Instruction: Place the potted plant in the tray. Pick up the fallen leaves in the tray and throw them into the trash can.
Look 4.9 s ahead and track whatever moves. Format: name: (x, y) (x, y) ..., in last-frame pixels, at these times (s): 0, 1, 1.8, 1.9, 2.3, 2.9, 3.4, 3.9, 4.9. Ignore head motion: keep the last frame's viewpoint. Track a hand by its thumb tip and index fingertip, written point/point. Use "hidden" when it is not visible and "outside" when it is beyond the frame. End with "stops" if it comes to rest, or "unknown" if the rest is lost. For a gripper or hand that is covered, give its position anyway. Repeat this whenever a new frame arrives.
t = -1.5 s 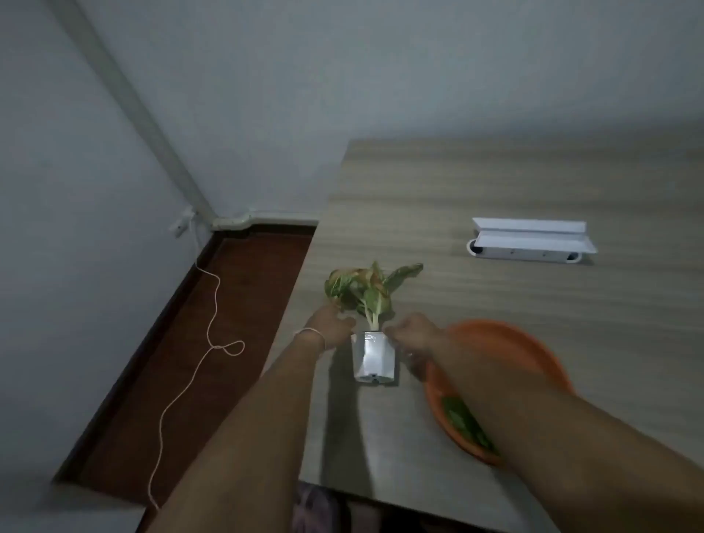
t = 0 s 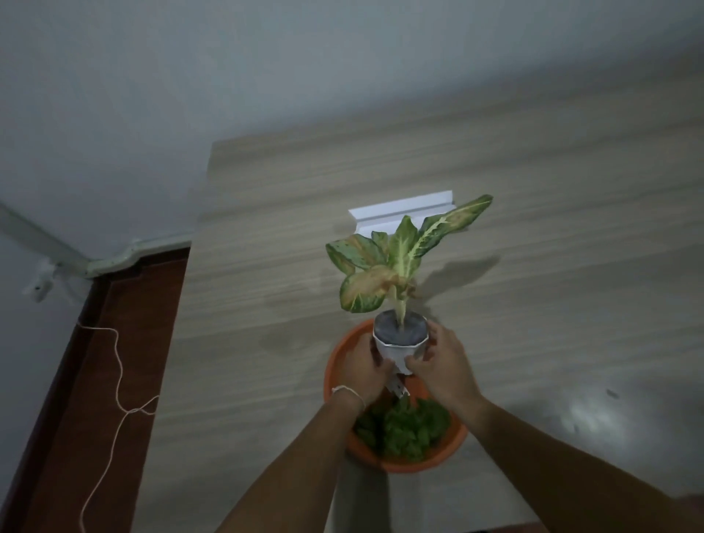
variegated plant in white pot: (400, 291) (383, 305) stops
handful of green leaves: hidden hidden (379, 423) (380, 417) (369, 409) (338, 428) outside outside outside
handful of green leaves: hidden hidden (425, 418) (425, 415) (439, 402) (403, 397) outside outside outside
left hand: (395, 354)/(389, 335) (374, 396)/(372, 372) (366, 423)/(377, 421) (363, 416)/(377, 415) (371, 419)/(364, 411) (342, 442)/(343, 436) outside outside outside
right hand: (408, 360)/(417, 326) (396, 389)/(404, 362) (442, 416)/(423, 416) (443, 411)/(419, 410) (439, 402)/(436, 396) (404, 396)/(398, 394) outside outside outside

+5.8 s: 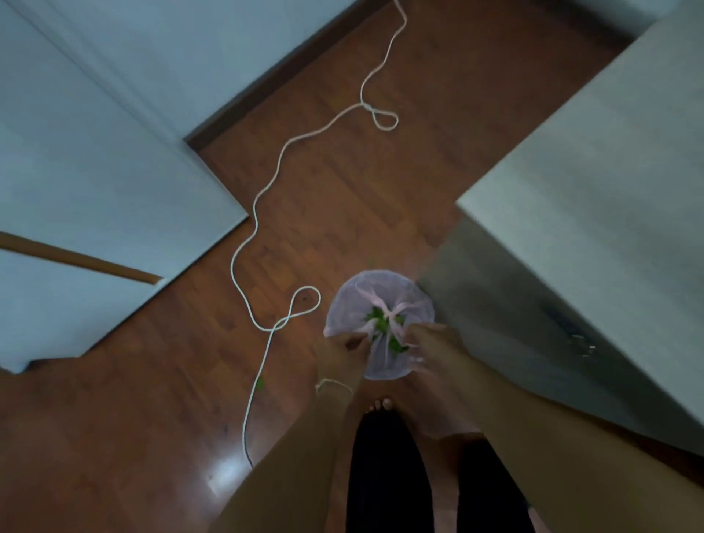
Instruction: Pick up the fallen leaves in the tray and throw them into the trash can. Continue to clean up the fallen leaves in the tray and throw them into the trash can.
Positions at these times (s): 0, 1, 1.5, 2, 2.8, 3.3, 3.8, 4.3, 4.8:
left hand: (371, 340)/(371, 348) outside outside outside outside outside outside outside outside
right hand: (405, 336)/(405, 336) outside outside outside outside outside outside outside outside

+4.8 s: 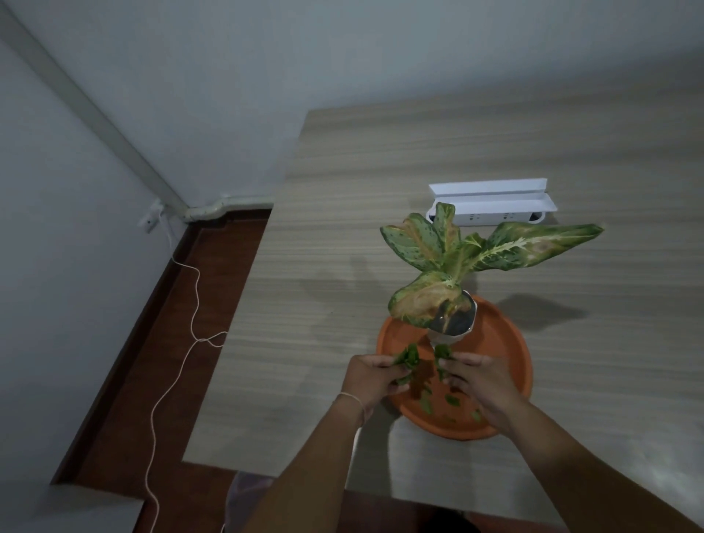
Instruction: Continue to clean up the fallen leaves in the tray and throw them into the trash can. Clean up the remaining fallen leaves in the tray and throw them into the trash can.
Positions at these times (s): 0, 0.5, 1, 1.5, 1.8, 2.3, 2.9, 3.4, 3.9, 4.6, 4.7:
handful of green leaves: (407, 360) (335, 366) (130, 491) outside (221, 531) (240, 521) (237, 522) (233, 522) hidden hidden hidden
handful of green leaves: (443, 357) (380, 359) (201, 427) (161, 506) (239, 506) (258, 507) (259, 510) (258, 510) hidden hidden hidden
left hand: (411, 370)/(409, 366) (339, 378)/(340, 373) (140, 502)/(136, 497) outside outside (247, 527)/(248, 531) (237, 526)/(242, 529) (225, 527)/(225, 524) outside (417, 401)/(416, 391) (426, 378)/(428, 371)
right hand: (438, 364)/(438, 359) (376, 368)/(376, 365) (202, 437)/(204, 431) (171, 520)/(171, 518) (250, 517)/(251, 519) (263, 521)/(266, 521) (260, 511)/(259, 514) (267, 518)/(262, 519) (191, 520)/(178, 522) (478, 382)/(475, 363) (473, 376)/(461, 350)

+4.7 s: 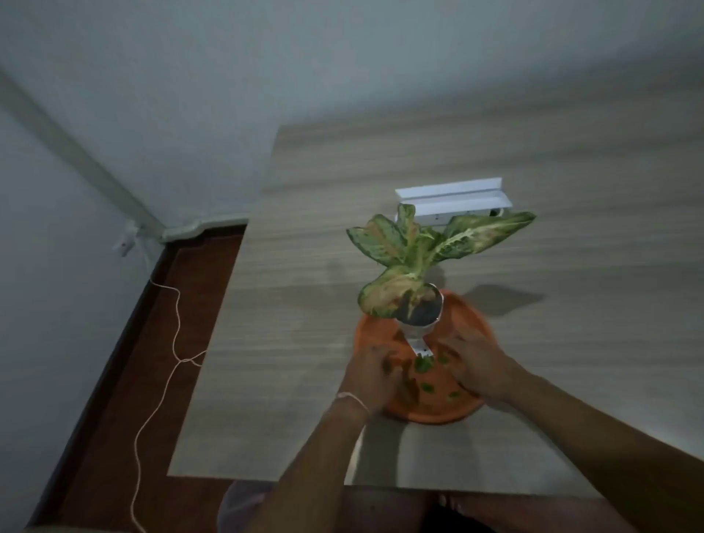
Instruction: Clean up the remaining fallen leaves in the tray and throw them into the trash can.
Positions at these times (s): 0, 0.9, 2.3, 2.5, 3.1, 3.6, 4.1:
small bunch of leaf scraps: (424, 364) (435, 384) (450, 392) (455, 386) (448, 389) (445, 392) (457, 343)
left hand: (398, 366)/(401, 359) (413, 395)/(412, 385) (418, 390)/(418, 391) (421, 391)/(415, 396) (420, 390)/(420, 390) (414, 384)/(413, 388) (411, 382)/(408, 376)
right hand: (443, 361)/(432, 338) (442, 394)/(434, 380) (461, 387)/(454, 392) (465, 386)/(467, 387) (452, 384)/(448, 377) (450, 385)/(450, 385) (455, 347)/(450, 344)

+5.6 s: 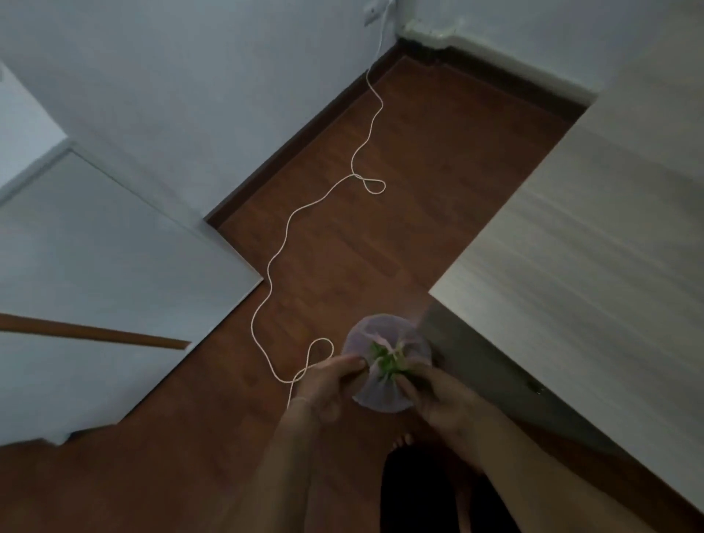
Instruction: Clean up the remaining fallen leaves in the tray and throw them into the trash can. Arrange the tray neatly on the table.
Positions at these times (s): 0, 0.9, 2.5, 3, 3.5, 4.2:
left hand: (365, 369)/(367, 362) (376, 363)/(379, 364) (364, 384)/(371, 386) (359, 363)/(368, 356) (703, 386)/outside outside
right hand: (395, 371)/(392, 365) (398, 354)/(396, 356) (409, 375)/(410, 367) (428, 380)/(420, 368) outside outside

